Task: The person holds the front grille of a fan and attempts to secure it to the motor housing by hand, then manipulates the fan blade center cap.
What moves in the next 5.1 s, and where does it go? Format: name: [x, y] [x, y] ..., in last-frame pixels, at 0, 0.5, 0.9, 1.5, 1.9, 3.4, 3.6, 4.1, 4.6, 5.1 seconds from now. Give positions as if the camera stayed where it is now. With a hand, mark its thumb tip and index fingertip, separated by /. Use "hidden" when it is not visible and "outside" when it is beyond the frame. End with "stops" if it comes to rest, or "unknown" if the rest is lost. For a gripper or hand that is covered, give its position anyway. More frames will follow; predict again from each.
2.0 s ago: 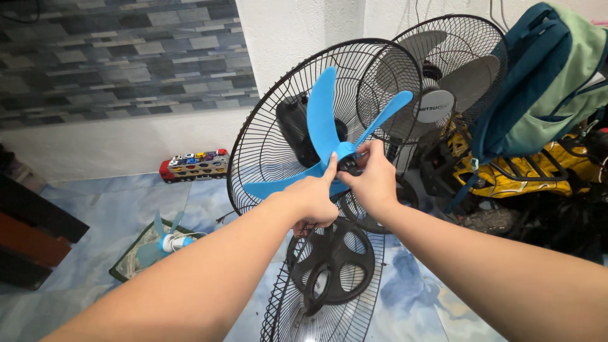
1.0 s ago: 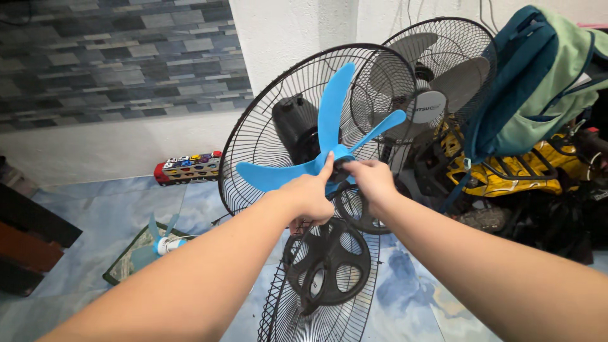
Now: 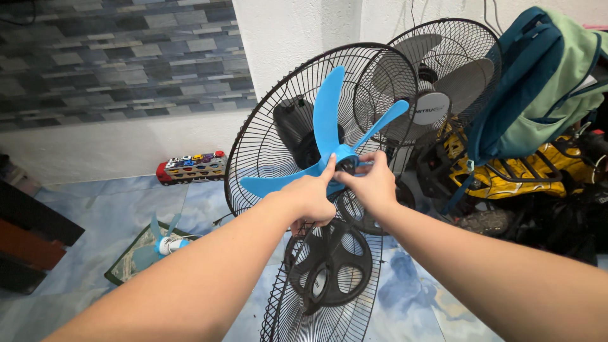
black wire front grille: [319, 287] [314, 291] [313, 299] [324, 305] [336, 306] [325, 293] [324, 291] [323, 285] [327, 284] [316, 284]
left hand: [313, 222]/[327, 149] [312, 232]/[323, 165] [315, 245]/[324, 181] [330, 253]/[344, 192] [344, 257]/[359, 199] [324, 237]/[320, 167] [322, 234]/[317, 165] [323, 224]/[322, 157] [323, 227]/[327, 157] [314, 222]/[318, 160]
right hand: [337, 178]/[365, 160] [342, 176]/[361, 168] [340, 172]/[363, 142] [380, 178]/[369, 154] [378, 196]/[375, 195] [359, 182]/[357, 172] [355, 183]/[351, 172] [364, 179]/[361, 160] [360, 178]/[359, 172] [334, 173]/[348, 181]

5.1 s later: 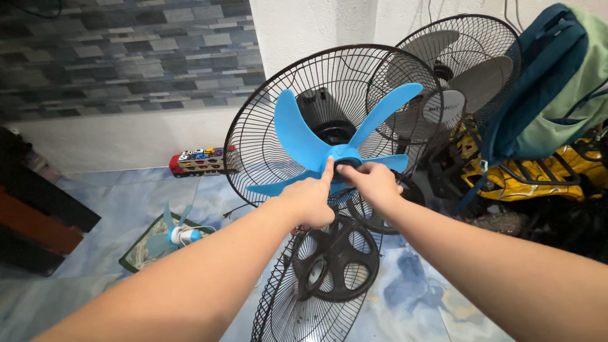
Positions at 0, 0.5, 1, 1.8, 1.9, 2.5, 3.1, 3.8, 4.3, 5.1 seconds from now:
black wire front grille: [315, 277] [319, 277] [314, 278] [320, 278] [322, 279] [318, 279] [322, 278] [339, 269] [431, 246] [446, 231]
left hand: [316, 216]/[323, 155] [318, 217]/[329, 153] [316, 216]/[328, 156] [318, 219]/[327, 155] [318, 221]/[327, 155] [319, 218]/[331, 155] [317, 224]/[327, 157] [335, 201]/[360, 184] [384, 175]/[412, 159] [523, 181]/[523, 190]
right hand: [338, 170]/[353, 179] [340, 173]/[347, 164] [351, 169]/[360, 165] [340, 173]/[360, 169] [340, 174]/[360, 168] [340, 173]/[364, 167] [341, 175]/[364, 164] [434, 187]/[429, 193] [520, 182]/[522, 179] [542, 143]/[561, 164]

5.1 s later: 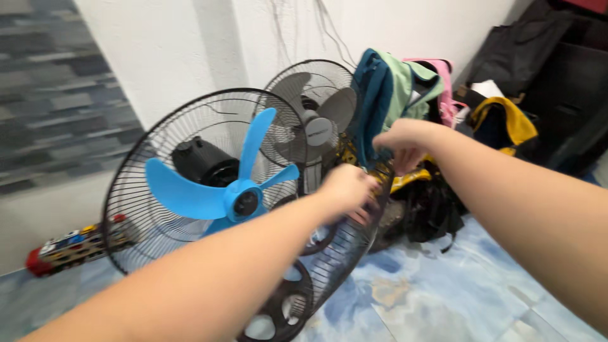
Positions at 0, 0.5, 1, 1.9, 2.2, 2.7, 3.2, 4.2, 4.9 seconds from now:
black wire front grille: [340, 237] [303, 193] [286, 199] [325, 202] [297, 213] [247, 204] [242, 195] [226, 190] [225, 190]
left hand: [374, 181]/[378, 188] [229, 83]/[250, 104] [123, 185]/[159, 226] [313, 151]/[287, 138] [266, 129]/[263, 156] [129, 145]/[137, 173] [108, 165]/[104, 182] [100, 181]/[96, 194] [110, 179]/[106, 193]
right hand: [379, 150]/[395, 162] [383, 167]/[361, 181] [360, 122]/[359, 142] [289, 142]/[307, 135] [320, 99]/[319, 98] [296, 93]/[310, 113] [257, 85]/[274, 102] [251, 82]/[255, 74] [224, 87]/[220, 85]

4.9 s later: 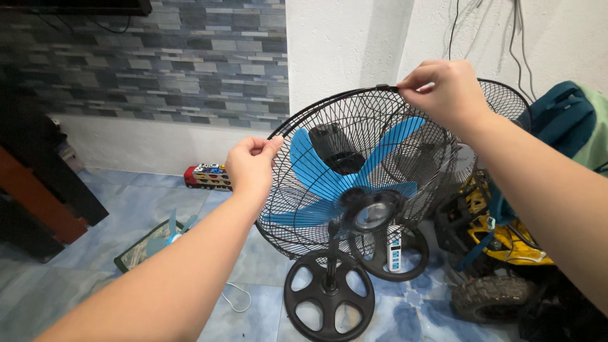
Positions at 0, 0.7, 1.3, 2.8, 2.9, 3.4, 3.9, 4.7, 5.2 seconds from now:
black wire front grille: [361, 185] [365, 188] [378, 210] [412, 241] [410, 242] [409, 234] [402, 236] [390, 244] [389, 226]
left hand: [281, 139]/[273, 149] [280, 139]/[279, 152] [293, 114]/[294, 135] [350, 138]/[345, 159] [350, 138]/[345, 159] [341, 135]/[338, 155] [340, 134]/[336, 155] [344, 144]/[337, 164] [330, 138]/[329, 157]
right hand: [404, 89]/[400, 86] [445, 99]/[450, 88] [447, 99]/[439, 103] [508, 133]/[498, 145] [508, 135]/[497, 145] [499, 134]/[488, 140] [498, 135]/[487, 148] [485, 167]/[477, 170] [512, 152]/[528, 159]

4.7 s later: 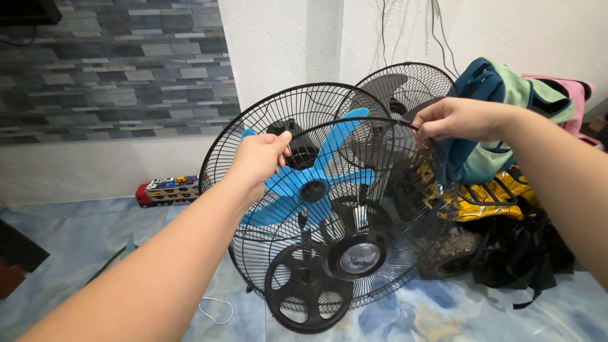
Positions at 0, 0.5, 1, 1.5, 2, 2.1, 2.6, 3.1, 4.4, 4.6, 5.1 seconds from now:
black wire front grille: [348, 222] [346, 206] [329, 193] [311, 189] [308, 183] [307, 179] [310, 174] [309, 176] [316, 171] [317, 173] [314, 179]
left hand: [289, 135]/[286, 156] [275, 131]/[277, 150] [237, 125]/[244, 143] [213, 131]/[223, 145] [217, 140]/[207, 156] [219, 142]/[206, 158] [220, 161]/[208, 171] [201, 181]/[214, 194] [339, 186]/[343, 195] [338, 187]/[340, 191] [188, 201]/[200, 213]
right hand: [416, 137]/[411, 140] [438, 120]/[452, 124] [389, 93]/[391, 105] [359, 90]/[376, 103] [362, 92]/[384, 79] [343, 83]/[349, 77] [325, 79]/[326, 78] [363, 70]/[365, 79] [392, 139]/[387, 136] [404, 143]/[401, 137] [410, 132]/[397, 143]

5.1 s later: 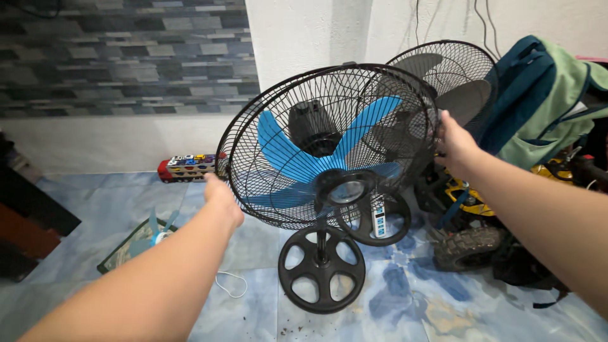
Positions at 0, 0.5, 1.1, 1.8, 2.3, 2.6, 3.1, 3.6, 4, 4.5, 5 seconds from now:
black pedestal fan with rear grille: [317, 136] [317, 136] [320, 135] [321, 137] [319, 138] [318, 137] [320, 138] [320, 142] [320, 144] [323, 145] [326, 144]
left hand: [211, 174]/[222, 186] [215, 165]/[243, 175] [209, 147]/[218, 157] [214, 152]/[221, 159] [197, 156]/[231, 156] [197, 156]/[227, 157] [207, 135]/[230, 146] [195, 129]/[240, 142] [208, 132]/[247, 156] [218, 138]/[252, 158] [243, 193]/[269, 193]
right hand: [444, 114]/[429, 126] [446, 118]/[433, 143] [437, 130]/[428, 144] [437, 126]/[418, 128] [436, 122]/[414, 127] [436, 121]/[425, 118] [443, 92]/[411, 113] [409, 97]/[387, 122] [406, 95]/[384, 120] [417, 90]/[397, 116] [420, 160]/[393, 169]

